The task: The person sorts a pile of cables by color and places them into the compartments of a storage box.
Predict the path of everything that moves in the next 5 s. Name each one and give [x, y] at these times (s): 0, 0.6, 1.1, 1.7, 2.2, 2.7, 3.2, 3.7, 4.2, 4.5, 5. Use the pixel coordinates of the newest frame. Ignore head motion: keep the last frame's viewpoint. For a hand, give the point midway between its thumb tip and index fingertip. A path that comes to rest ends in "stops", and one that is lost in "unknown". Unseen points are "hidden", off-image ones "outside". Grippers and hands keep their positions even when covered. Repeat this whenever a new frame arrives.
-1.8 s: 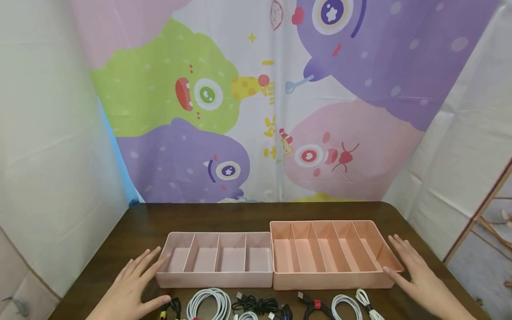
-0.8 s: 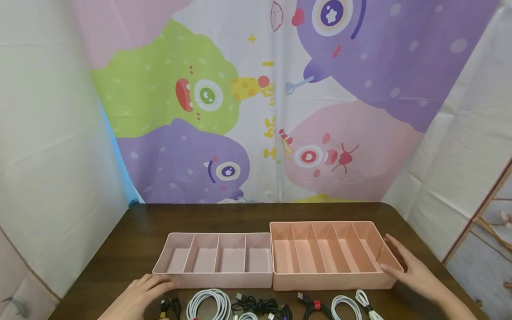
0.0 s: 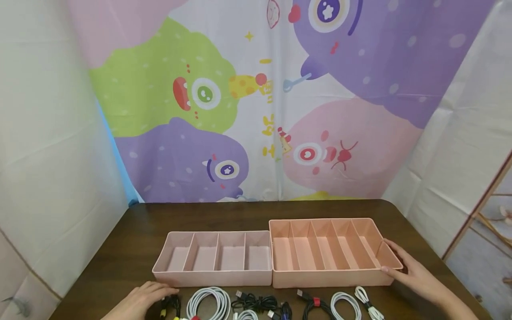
black cable with yellow tie: [169, 307] [165, 311] [161, 312] [160, 310] [165, 305] [162, 298] [165, 284] [164, 267] [166, 255] [166, 251] [168, 249]
left hand: [177, 301] [172, 305] [168, 308] [170, 305] [169, 299] [167, 291] [167, 277] [166, 263] [168, 252] [168, 248] [171, 246]

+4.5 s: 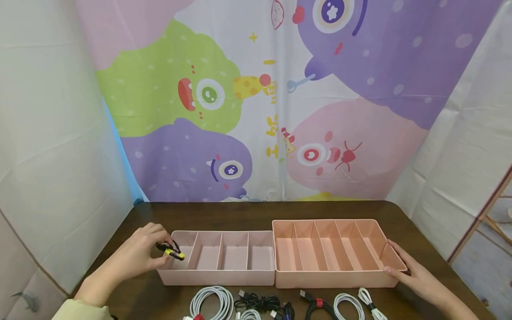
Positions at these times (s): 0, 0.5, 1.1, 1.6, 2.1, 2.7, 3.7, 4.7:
black cable with yellow tie: [170, 250] [173, 248] [177, 248] [179, 250] [180, 251] [179, 253] [180, 258] [180, 258]
left hand: [172, 247] [175, 244] [178, 244] [183, 246] [185, 248] [184, 249] [181, 239] [197, 240]

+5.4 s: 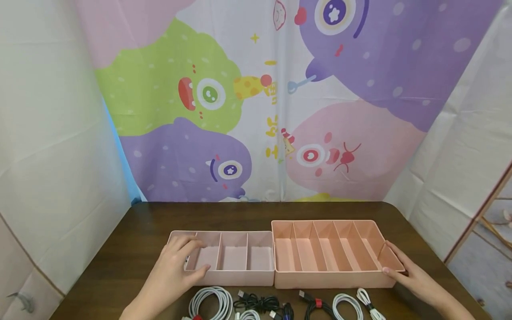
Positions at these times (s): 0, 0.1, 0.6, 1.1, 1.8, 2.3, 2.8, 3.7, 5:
left hand: [208, 252] [210, 255] [222, 267] [233, 278] [243, 288] [244, 293] [240, 298] [237, 299] [248, 279]

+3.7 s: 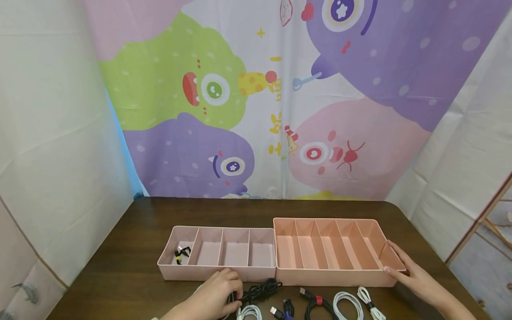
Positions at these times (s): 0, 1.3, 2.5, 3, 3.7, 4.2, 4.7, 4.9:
bundled black USB cable: [259, 291] [257, 291] [250, 284] [244, 272] [236, 257] [226, 245] [214, 233] [212, 231]
left hand: [238, 295] [250, 275] [245, 265] [240, 251] [232, 236] [221, 225] [210, 215] [208, 213]

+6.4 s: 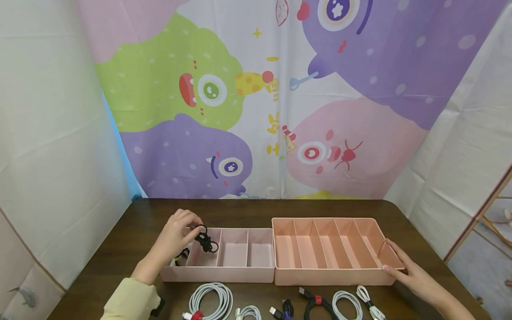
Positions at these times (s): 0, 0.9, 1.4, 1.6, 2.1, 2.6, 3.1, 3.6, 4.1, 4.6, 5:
left hand: [204, 225] [202, 228] [201, 225] [202, 224] [208, 223] [215, 223] [219, 226] [226, 229] [241, 238] [258, 252] [273, 268]

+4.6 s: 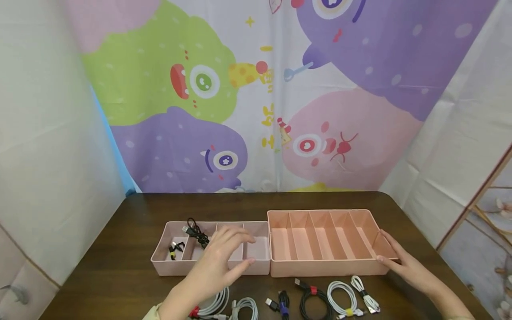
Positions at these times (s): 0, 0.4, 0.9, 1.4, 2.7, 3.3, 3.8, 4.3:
left hand: [253, 246] [268, 261] [277, 276] [280, 285] [281, 299] [277, 296] [273, 300] [271, 299]

